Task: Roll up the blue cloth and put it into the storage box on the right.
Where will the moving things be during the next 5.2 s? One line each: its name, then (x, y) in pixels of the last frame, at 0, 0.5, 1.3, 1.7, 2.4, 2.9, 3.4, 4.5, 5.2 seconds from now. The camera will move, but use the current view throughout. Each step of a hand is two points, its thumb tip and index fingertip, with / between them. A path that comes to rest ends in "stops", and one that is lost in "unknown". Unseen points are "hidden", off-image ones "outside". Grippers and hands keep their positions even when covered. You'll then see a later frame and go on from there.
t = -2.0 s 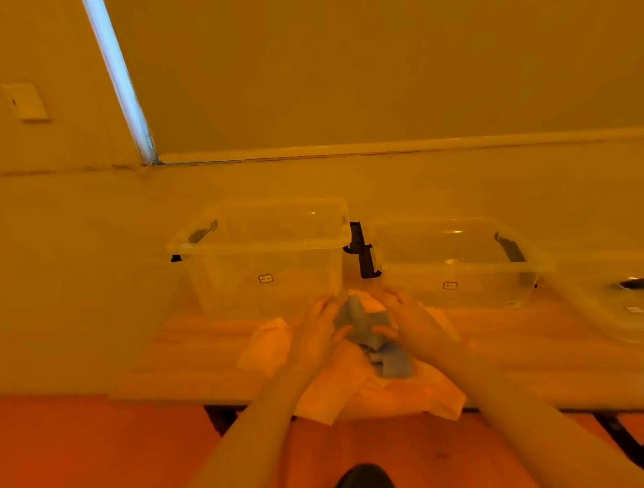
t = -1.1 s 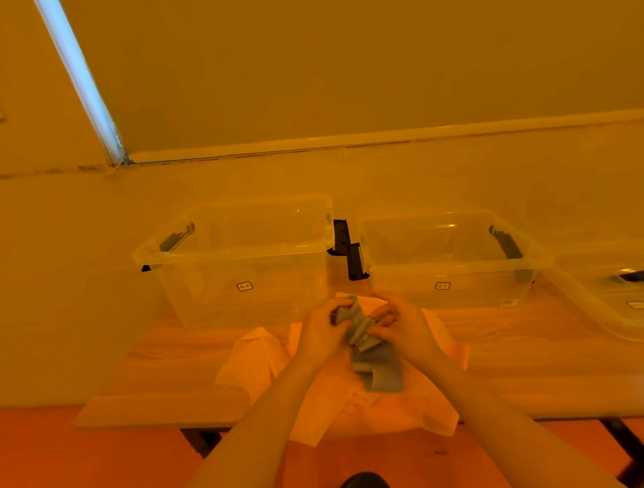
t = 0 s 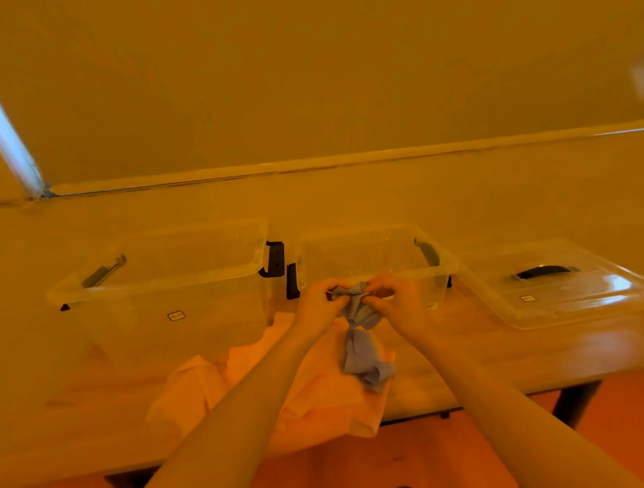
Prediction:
blue cloth strip: (359, 305) (405, 287) (476, 324) (466, 338) stops
blue cloth strip: (365, 362) (365, 362) (365, 362) (365, 362) (364, 357) (386, 332) (474, 307) (490, 331) (475, 332)
left hand: (344, 297)/(351, 291) (394, 275)/(400, 270) (469, 319)/(465, 301) (420, 312)/(417, 294) (359, 365)/(357, 335) (381, 328)/(384, 311) (470, 309)/(472, 297) (495, 341)/(492, 328) (467, 322)/(474, 315)
right hand: (365, 301)/(364, 294) (414, 279)/(414, 273) (489, 325)/(491, 314) (473, 324)/(477, 307) (365, 377)/(369, 347) (392, 337)/(401, 310) (482, 316)/(488, 293) (503, 349)/(502, 331) (491, 341)/(499, 320)

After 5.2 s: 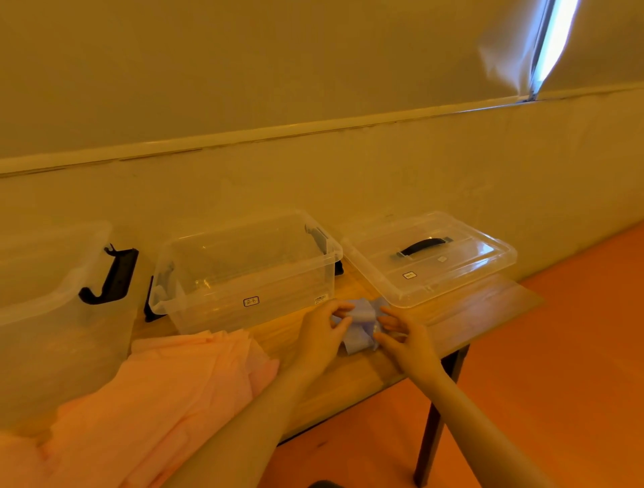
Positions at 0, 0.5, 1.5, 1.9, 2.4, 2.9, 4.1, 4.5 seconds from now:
blue cloth strip: (357, 325) (317, 329) (104, 377) outside (25, 371) (46, 373) (46, 365) (6, 362)
left hand: (349, 316)/(355, 307) (320, 293)/(325, 287) (180, 253)/(181, 247) (112, 195)/(110, 187) (132, 238)/(130, 234) (140, 252)/(141, 243) (153, 235)/(150, 226) (142, 220)/(143, 207)
right hand: (374, 330)/(380, 307) (341, 308)/(341, 297) (207, 254)/(196, 244) (143, 198)/(140, 176) (159, 238)/(151, 232) (169, 247)/(161, 241) (174, 234)/(166, 225) (152, 214)/(151, 205)

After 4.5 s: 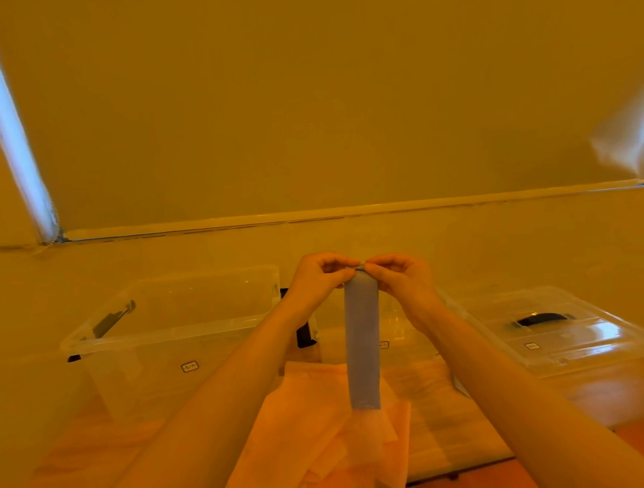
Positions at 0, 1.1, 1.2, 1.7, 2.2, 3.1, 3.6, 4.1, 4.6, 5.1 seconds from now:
blue cloth strip: (362, 338) (372, 346) (363, 349) (365, 343) (356, 345) (367, 344) (357, 341) (365, 345) (370, 338) (373, 331)
left hand: (355, 268)/(359, 260) (354, 274)/(356, 273) (353, 275)/(356, 275) (356, 279)/(356, 271) (352, 277)/(354, 275) (355, 283)/(358, 273) (359, 286)/(362, 277) (361, 286)/(363, 281) (360, 286)/(360, 282) (356, 284)/(360, 287)
right hand: (364, 265)/(366, 259) (368, 277)/(369, 268) (368, 280)/(368, 270) (372, 282)/(373, 274) (367, 292)/(372, 276) (371, 286)/(371, 279) (373, 286)/(371, 284) stops

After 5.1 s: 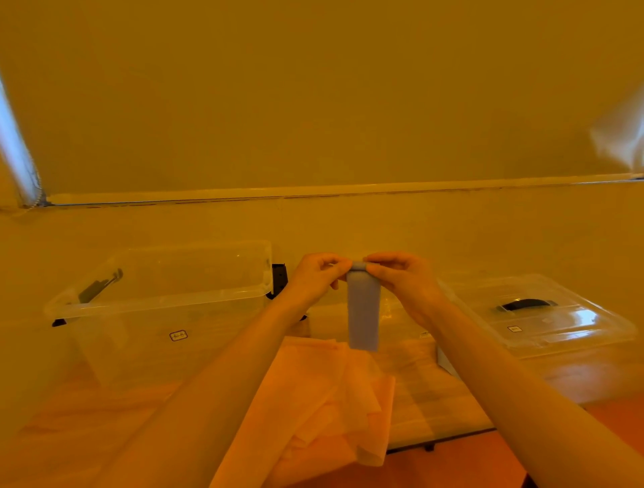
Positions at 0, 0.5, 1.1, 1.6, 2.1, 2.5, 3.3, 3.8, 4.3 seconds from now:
blue cloth strip: (363, 306) (367, 306) (369, 304) (366, 304) (361, 302) (358, 301) (365, 297) (363, 292) (359, 286)
left hand: (349, 259)/(352, 263) (346, 257)/(351, 255) (349, 257)/(354, 260) (350, 263)/(355, 258) (352, 269)/(357, 262) (351, 271)/(356, 265) (353, 269)/(356, 263) (351, 271)/(355, 264) (350, 276)/(353, 269)
right hand: (366, 267)/(368, 257) (370, 263)/(369, 256) (370, 266)/(370, 259) (370, 268)/(368, 264) (369, 271)/(368, 268) (369, 275)/(368, 265) (371, 273)/(370, 268) stops

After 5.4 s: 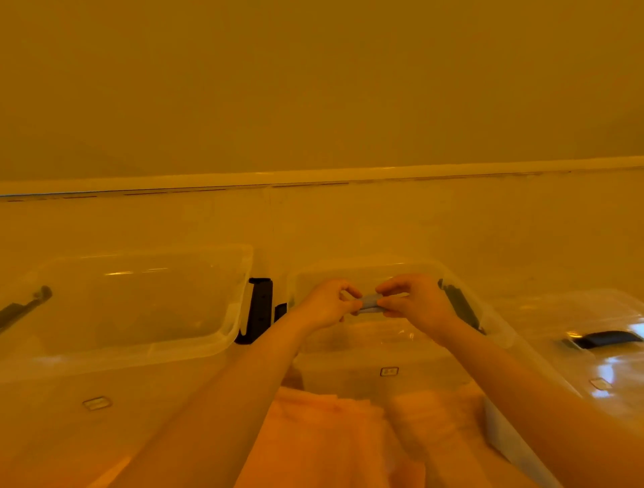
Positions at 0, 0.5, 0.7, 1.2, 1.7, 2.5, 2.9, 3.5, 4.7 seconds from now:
blue cloth strip: (513, 443) (513, 443) (513, 443) (513, 443) (513, 443) (513, 443) (513, 443) (532, 440) (503, 437)
blue cloth strip: (369, 303) (363, 308) stops
left hand: (361, 299)/(360, 295) (359, 305)/(356, 305) (359, 307)/(356, 306) (352, 311)/(354, 308) (355, 314)/(361, 301) (352, 287)/(352, 281) (379, 284)/(377, 271) (499, 462)/(498, 436) outside/(494, 483)
right hand: (379, 300)/(378, 291) (369, 306)/(371, 300) (364, 309)/(365, 304) (366, 311)/(366, 306) (371, 311)/(373, 305) (372, 291)/(371, 283) (435, 262)/(433, 256) (587, 478)/(588, 461) outside

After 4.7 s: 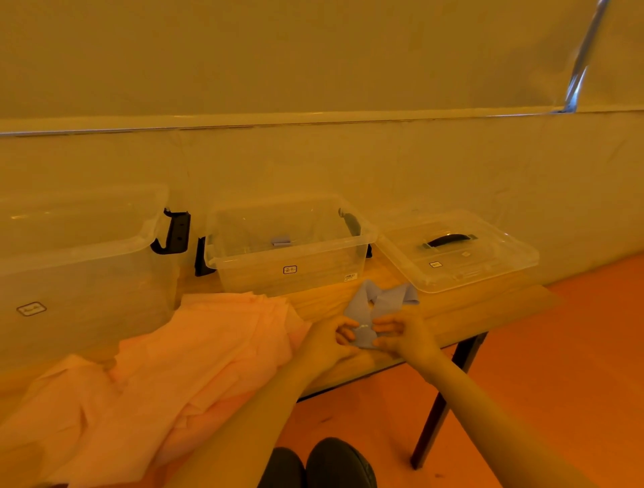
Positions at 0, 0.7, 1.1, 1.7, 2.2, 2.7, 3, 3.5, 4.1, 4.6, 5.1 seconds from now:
blue cloth strip: (372, 306) (373, 303) (349, 287) (305, 243) (296, 271) (301, 267) (311, 275) (309, 267) (306, 275) (308, 274) (301, 270)
left hand: (357, 350)/(357, 324) (345, 322)/(349, 320) (315, 245)/(319, 240) (280, 155)/(278, 155) (275, 175)/(275, 170) (268, 183)/(269, 181) (269, 186)/(270, 179) (267, 179)/(274, 175) (270, 183)/(275, 179) (272, 187)/(280, 181) (270, 186)/(275, 180)
right hand: (371, 344)/(375, 324) (358, 328)/(364, 329) (339, 252)/(340, 250) (296, 159)/(298, 150) (293, 182)/(296, 170) (288, 191)/(290, 182) (291, 188)/(291, 181) (292, 185)/(290, 176) (286, 185)/(286, 180) (290, 190)/(287, 182) (286, 191)/(283, 194)

